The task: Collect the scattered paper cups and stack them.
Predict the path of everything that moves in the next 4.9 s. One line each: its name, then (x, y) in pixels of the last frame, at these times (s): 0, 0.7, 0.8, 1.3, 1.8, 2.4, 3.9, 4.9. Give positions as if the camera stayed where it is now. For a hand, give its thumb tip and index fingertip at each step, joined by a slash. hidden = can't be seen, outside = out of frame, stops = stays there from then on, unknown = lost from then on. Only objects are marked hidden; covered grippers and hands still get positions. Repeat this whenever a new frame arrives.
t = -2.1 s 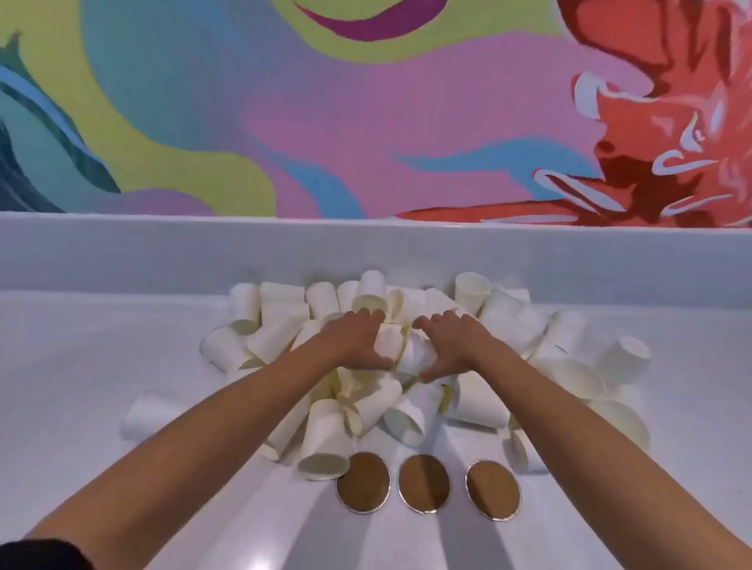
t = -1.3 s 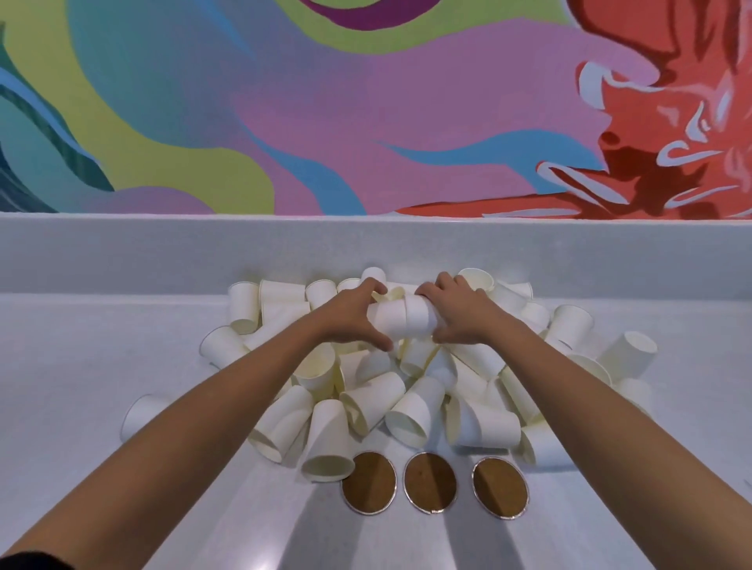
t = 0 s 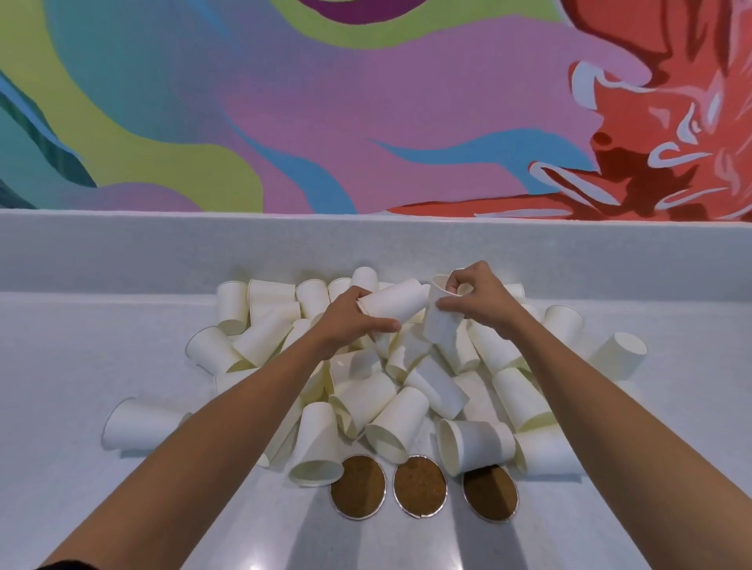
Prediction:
stack of white paper cups: (390, 303) (362, 258) (351, 264) (389, 267) (384, 292) (363, 290) (376, 288) (331, 290)
white paper cup: (442, 315) (423, 277) (409, 270) hidden hidden hidden hidden hidden
white paper cup: (436, 385) (436, 385) (436, 385) (436, 385) (436, 385) (436, 385) (417, 259) hidden
left hand: (400, 324)/(376, 297) (366, 244)/(362, 271) (362, 247)/(362, 273) (412, 254)/(386, 269) (367, 277)/(360, 287) (344, 279)/(339, 291) (349, 283)/(351, 295) (298, 285)/(305, 302)
right hand: (435, 299)/(449, 296) (426, 256)/(442, 253) (420, 254)/(441, 246) (411, 249)/(415, 256) (430, 273)/(424, 295) (456, 270)/(450, 275) (440, 244)/(438, 250) (384, 389)/(380, 396)

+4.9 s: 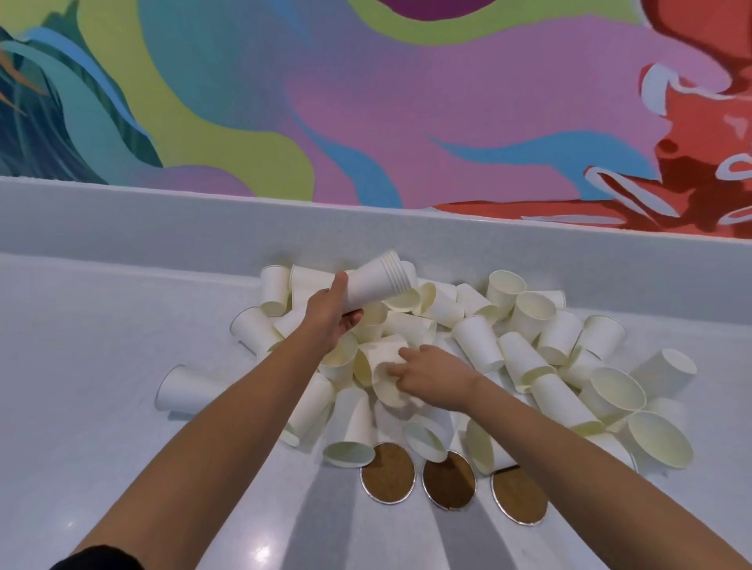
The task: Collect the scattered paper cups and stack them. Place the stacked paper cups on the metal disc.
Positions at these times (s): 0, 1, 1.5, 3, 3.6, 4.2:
stack of white paper cups: (375, 281) (447, 316) (470, 423) (453, 458) stops
stack of white paper cups: hidden hidden hidden (391, 378) (391, 359) (438, 379)
white paper cup: hidden hidden hidden (518, 428) (502, 414) (475, 380)
left hand: (345, 273)/(349, 290) (444, 300)/(416, 299) (514, 421)/(477, 381) (484, 481)/(463, 414) (415, 420)/(413, 368) (409, 357)/(422, 352)
right hand: (420, 382)/(415, 388) (447, 351)/(468, 302) (457, 465)/(462, 404) (447, 500)/(451, 443) (516, 433)/(504, 380) (476, 397)/(472, 354)

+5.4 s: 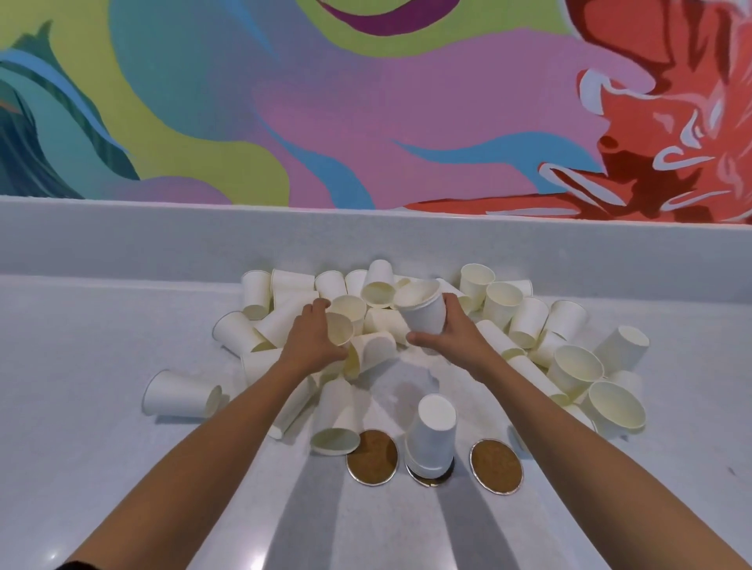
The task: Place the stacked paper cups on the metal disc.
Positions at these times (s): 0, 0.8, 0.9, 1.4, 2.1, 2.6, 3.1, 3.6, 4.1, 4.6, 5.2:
stack of white paper cups: (422, 308) (388, 314) (394, 315) (397, 316) (398, 336) (402, 341) (405, 341) (427, 342) (467, 337) (507, 384) (514, 448)
white paper cup: (453, 329) (453, 329) (453, 329) (453, 329) (445, 325) (434, 334) (439, 272) (436, 298) hidden hidden hidden
left hand: (351, 352)/(327, 305) (406, 337)/(375, 272) (413, 334)/(381, 268) (408, 336)/(389, 279) (406, 364)/(395, 314) (414, 361)/(397, 326) (418, 359)/(402, 323) (447, 348)/(428, 311) (482, 351)/(458, 299) (524, 416)/(526, 338) (535, 458)/(542, 413)
right hand: (405, 336)/(428, 299) (392, 358)/(408, 291) (391, 359)/(404, 295) (398, 372)/(397, 322) (451, 327)/(454, 306) (429, 345)/(446, 313) (426, 273)/(466, 241) (431, 310)/(448, 273) (506, 319)/(495, 334) (489, 421)/(506, 352) (500, 488)/(506, 431)

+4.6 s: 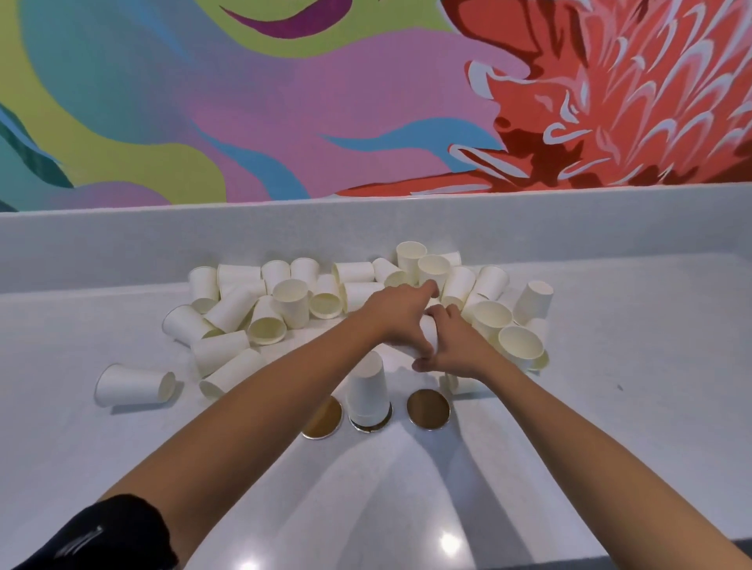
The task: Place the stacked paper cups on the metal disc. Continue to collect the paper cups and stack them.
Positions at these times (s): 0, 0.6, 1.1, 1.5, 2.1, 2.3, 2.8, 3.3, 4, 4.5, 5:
stack of white paper cups: (423, 334) (434, 388) (429, 390) stops
stack of white paper cups: hidden (335, 337) (335, 337) (335, 337) (335, 337) (335, 334) (336, 331) (362, 292) (379, 254) (370, 271) (354, 285)
white paper cup: (490, 321) (490, 321) (490, 321) (490, 321) hidden hidden hidden (401, 268) hidden hidden hidden
white paper cup: hidden (426, 308) (426, 308) (426, 308) (426, 308) (426, 308) (426, 308) (426, 308) (426, 308) (422, 304) (400, 265)
left hand: (433, 356)/(434, 293) (445, 389)/(453, 355) (436, 388)/(440, 353) (439, 391)/(442, 350) (367, 330)/(366, 302) (338, 328)/(344, 302) (332, 348)/(346, 318) (383, 327)/(371, 299) (413, 291)/(393, 270) (395, 303)/(377, 287) (372, 321)/(355, 297)
right hand: (410, 367)/(425, 309) (423, 422)/(432, 378) (418, 423)/(427, 383) (426, 426)/(430, 385) (472, 327)/(476, 316) (487, 319)/(486, 313) (485, 308)/(482, 310) (422, 253)/(421, 256) (404, 264)/(392, 263) (430, 309)/(437, 311) (429, 261)/(423, 259)

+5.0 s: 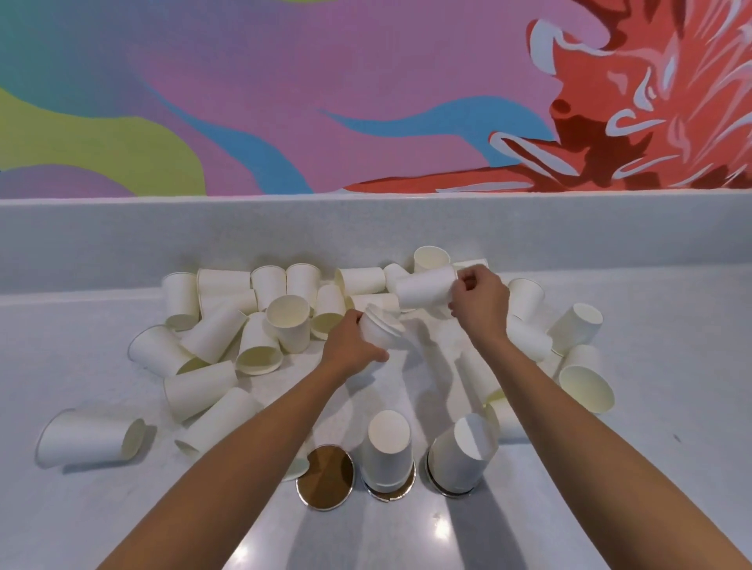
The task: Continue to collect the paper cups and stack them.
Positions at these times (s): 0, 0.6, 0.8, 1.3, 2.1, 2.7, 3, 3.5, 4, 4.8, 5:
stack of white paper cups: (378, 333) (391, 309) (391, 311) (385, 307) (385, 292) (377, 305) (378, 295) (363, 288) (363, 295) (407, 316) (413, 326)
white paper cup: (456, 289) (456, 289) (456, 288) (408, 249) hidden hidden hidden hidden hidden hidden hidden
white paper cup: (431, 260) (431, 260) (431, 260) (432, 265) (432, 272) (397, 256) hidden hidden hidden hidden hidden
white paper cup: (396, 277) (396, 277) (396, 277) (396, 277) (396, 277) (396, 277) (396, 277) (396, 277) (415, 231) hidden hidden
left hand: (390, 355)/(368, 321) (407, 339)/(383, 309) (406, 343)/(383, 310) (402, 338)/(379, 304) (402, 322)/(378, 296) (398, 332)/(374, 304) (398, 326)/(376, 301) (380, 317)/(360, 291) (377, 325)/(357, 297) (423, 334)/(401, 301) (424, 341)/(399, 308)
right hand: (464, 284)/(456, 282) (462, 287)/(452, 271) (463, 296)/(456, 287) (428, 232)/(425, 233) (447, 280)/(440, 266) (420, 230)/(417, 234) (394, 282)/(390, 286) (408, 292)/(412, 302) (437, 233)/(430, 243) (436, 271)/(427, 272) (447, 290)/(432, 283)

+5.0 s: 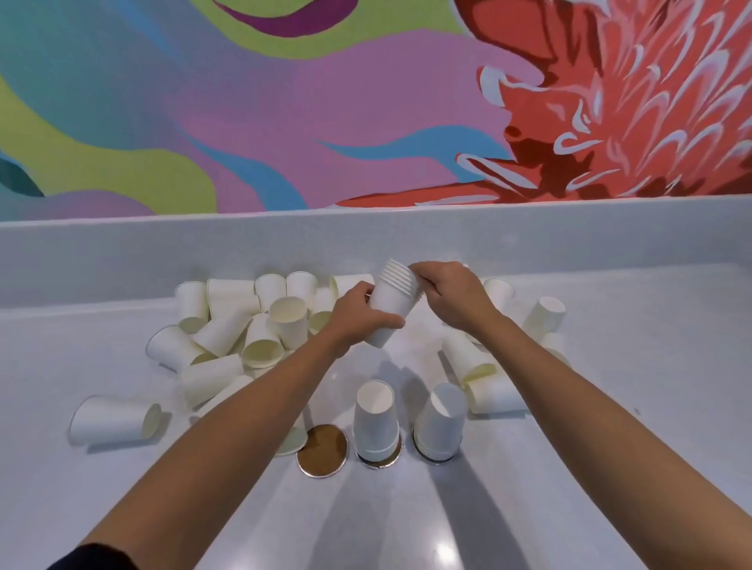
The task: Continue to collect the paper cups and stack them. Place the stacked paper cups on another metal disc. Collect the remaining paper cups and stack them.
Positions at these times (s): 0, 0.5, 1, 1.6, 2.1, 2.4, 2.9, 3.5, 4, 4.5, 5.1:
stack of white paper cups: (391, 303) (397, 308) (457, 345) (465, 363) (445, 407) stops
white paper cup: (468, 356) (468, 356) (468, 356) (468, 356) (468, 356) (468, 356) (468, 356) (462, 358) (442, 343) (418, 331) (396, 325)
left hand: (404, 321)/(383, 297) (398, 326)/(392, 280) (475, 337)/(466, 285) (486, 362)/(475, 313) (463, 414)/(456, 362) (458, 414)/(453, 364) (458, 422)/(452, 364) (442, 349)/(421, 328) (413, 352)/(405, 329) (422, 353)/(417, 315) (402, 344)/(389, 310)
right hand: (420, 276)/(409, 273) (385, 339)/(406, 287) (437, 377)/(436, 345) (439, 405)/(437, 366) (434, 440)/(433, 409) (428, 440)/(431, 401) (431, 449)/(429, 402) (481, 366)/(490, 366) (470, 337)/(480, 321) (449, 299)/(449, 291) (459, 317)/(464, 278)

